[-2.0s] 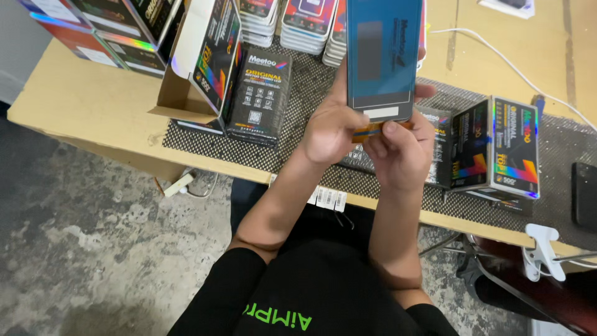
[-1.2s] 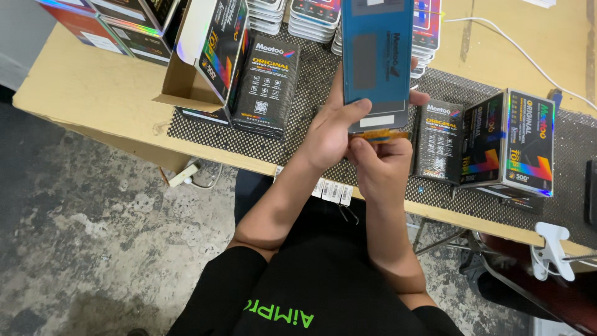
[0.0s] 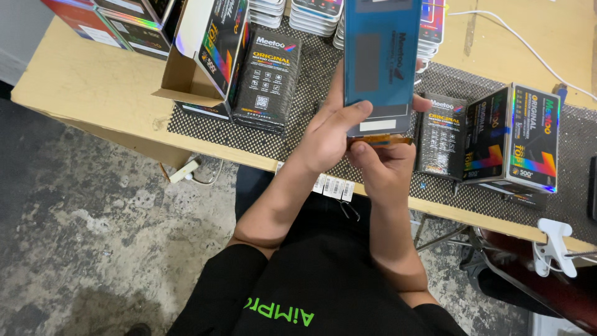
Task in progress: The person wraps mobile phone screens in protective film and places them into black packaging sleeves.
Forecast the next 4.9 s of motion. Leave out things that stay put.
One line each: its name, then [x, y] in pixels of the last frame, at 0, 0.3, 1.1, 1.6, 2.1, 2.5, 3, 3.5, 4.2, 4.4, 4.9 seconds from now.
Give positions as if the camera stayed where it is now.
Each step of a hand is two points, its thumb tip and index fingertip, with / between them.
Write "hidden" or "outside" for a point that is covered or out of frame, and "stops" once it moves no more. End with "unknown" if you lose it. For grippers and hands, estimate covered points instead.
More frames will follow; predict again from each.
phone screen with blue back: [381, 56] [384, 60] [367, 58] [375, 62] [394, 71] [378, 67] [382, 69] [385, 69] [368, 60] [380, 61] [400, 69]
left hand: [373, 104]/[383, 53] [381, 107]/[394, 63] [357, 100]/[380, 56] [361, 107]/[383, 57] [376, 150]/[378, 78] [361, 142]/[365, 74] [362, 145]/[369, 82] [372, 142]/[386, 73] [359, 92]/[378, 54] [371, 98]/[376, 62] [382, 110]/[372, 45]
right hand: [360, 149]/[355, 155] [364, 150]/[362, 159] [344, 168]/[351, 165] [366, 162]/[363, 162] [383, 149]/[380, 161] [407, 148]/[383, 135] [401, 149]/[385, 177] [402, 143]/[382, 162] [352, 140]/[429, 94] [364, 139]/[430, 95] [394, 151]/[426, 125]

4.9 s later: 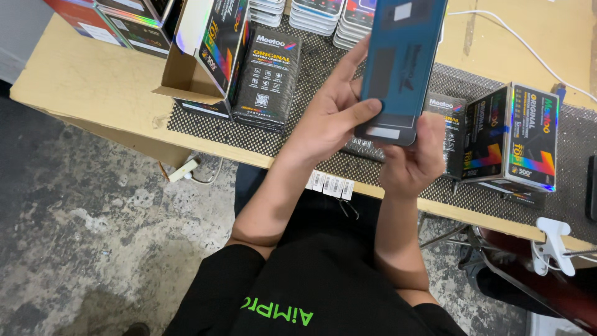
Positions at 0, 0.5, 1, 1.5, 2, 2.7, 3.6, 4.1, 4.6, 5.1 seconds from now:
phone screen with blue back: [399, 67] [427, 99] [445, 116] [454, 127] [415, 77] [417, 66] [414, 81] [399, 91] [360, 127] [341, 146]
clear printed protective film: hidden hidden hidden hidden hidden hidden [414, 81] [398, 91] hidden hidden
left hand: [381, 108]/[372, 43] [389, 142]/[406, 67] [400, 156]/[422, 82] [406, 164]/[430, 92] [386, 118]/[386, 45] [394, 172]/[417, 90] [408, 171]/[423, 175] [400, 175]/[398, 179] [372, 129]/[374, 123] [342, 113]/[346, 96]
right hand: [393, 149]/[426, 123] [433, 162]/[423, 160] [532, 97]/[537, 69] [545, 104]/[500, 58] [459, 101]/[468, 56] [396, 136]/[410, 69] [399, 93]/[392, 86] [371, 172]/[384, 90] [361, 190]/[350, 123] [351, 203]/[336, 128]

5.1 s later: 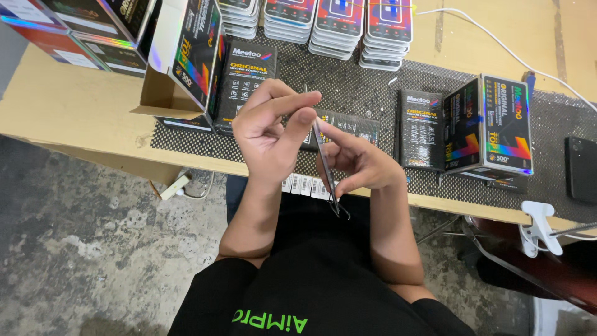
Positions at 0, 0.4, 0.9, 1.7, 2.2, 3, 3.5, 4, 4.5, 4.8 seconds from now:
phone screen with blue back: [321, 149] [331, 145] [397, 86] [414, 85] [392, 89] [414, 84] [387, 63] [375, 50] [348, 40] [359, 54]
clear printed protective film: hidden hidden hidden hidden [392, 89] [414, 84] [371, 86] [345, 94] [331, 130] [356, 135]
left hand: [315, 117]/[317, 101] [339, 142]/[341, 126] [391, 156]/[392, 151] [369, 134]/[376, 138] [326, 113]/[326, 104] [371, 136]/[375, 111] [355, 117]/[354, 98] [328, 105]/[327, 93] [309, 99]/[307, 95] [318, 104]/[317, 88]
right hand: [338, 204]/[317, 132] [340, 200]/[324, 130] [386, 156]/[399, 83] [445, 135]/[418, 93] [457, 115]/[455, 107] [480, 80]/[474, 90] [372, 123]/[374, 125] [350, 146]/[352, 144] [370, 170]/[376, 166] [420, 155]/[422, 155]

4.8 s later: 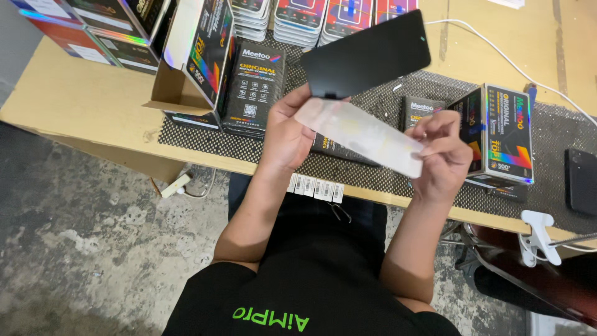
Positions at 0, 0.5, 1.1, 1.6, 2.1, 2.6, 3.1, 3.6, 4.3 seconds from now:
phone screen with blue back: [366, 56] [386, 94] [386, 104] [380, 106] [379, 107] [384, 111] [385, 109] stops
clear printed protective film: [359, 136] [372, 152] [361, 166] [369, 167] [370, 166] [366, 169] [362, 165] stops
left hand: [323, 104]/[323, 88] [328, 124]/[330, 101] [313, 127]/[306, 86] [320, 137]/[310, 91] [318, 136]/[310, 90] [317, 134]/[309, 90] [315, 129]/[308, 85] stops
right hand: [422, 158]/[423, 158] [440, 171]/[437, 167] [429, 191]/[425, 186] [435, 180]/[429, 175] [438, 179]/[431, 175] [437, 186]/[432, 181] [436, 187]/[431, 182] [433, 184]/[428, 178] [432, 181]/[429, 176]

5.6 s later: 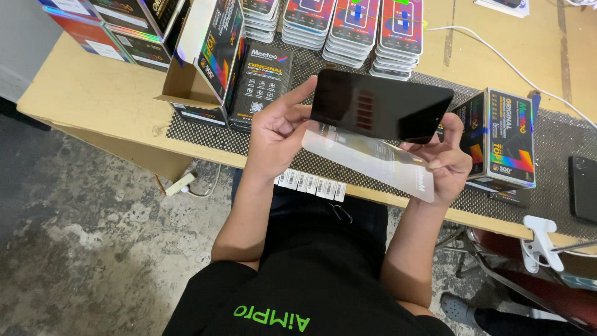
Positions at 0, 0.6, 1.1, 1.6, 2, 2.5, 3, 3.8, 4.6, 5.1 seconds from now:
phone screen with blue back: [381, 106] [383, 103] [379, 101] [380, 105] [378, 112] [379, 128] [375, 135] [377, 159] [372, 88] [395, 85]
clear printed protective film: [369, 161] [366, 149] [380, 102] [380, 105] [378, 112] [379, 128] [375, 132] [384, 142] [372, 88] [395, 85]
left hand: [319, 130]/[313, 87] [320, 121]/[313, 79] [319, 118]/[316, 78] [319, 116]/[318, 79] [320, 119]/[319, 80] [322, 137]/[330, 89] [325, 121]/[332, 126] [337, 143]/[328, 159] [337, 122]/[340, 108] [360, 140]/[358, 116]
right hand: [433, 173]/[429, 172] [432, 171]/[431, 166] [440, 142]/[436, 140] [435, 144]/[452, 127] [429, 154]/[432, 150] [440, 157]/[435, 156] [437, 147]/[433, 146] [454, 136]/[452, 139] [449, 161]/[446, 161] [362, 173]/[361, 132]

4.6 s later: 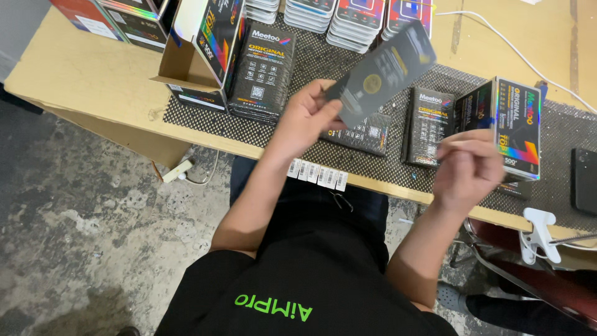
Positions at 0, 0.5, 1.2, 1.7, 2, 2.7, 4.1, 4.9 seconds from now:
phone screen with blue back: [380, 75] [404, 72] [386, 62] [391, 64] [392, 62] [388, 58] [368, 105] [365, 103]
clear printed protective film: [380, 75] [404, 72] [386, 62] [391, 64] [392, 62] [388, 58] [368, 105] [365, 103]
left hand: [342, 110]/[345, 95] [365, 129]/[364, 104] [361, 127]/[352, 102] [364, 126]/[357, 102] [365, 127]/[356, 102] [362, 125]/[352, 99] [356, 99]/[358, 93] [352, 96]/[356, 77]
right hand: [457, 152]/[453, 153] [367, 163]/[366, 121] [369, 135]/[368, 112] [370, 125]/[375, 113] [372, 123]/[376, 110] [370, 128]/[377, 112] [359, 144]/[359, 125] [355, 138]/[356, 119]

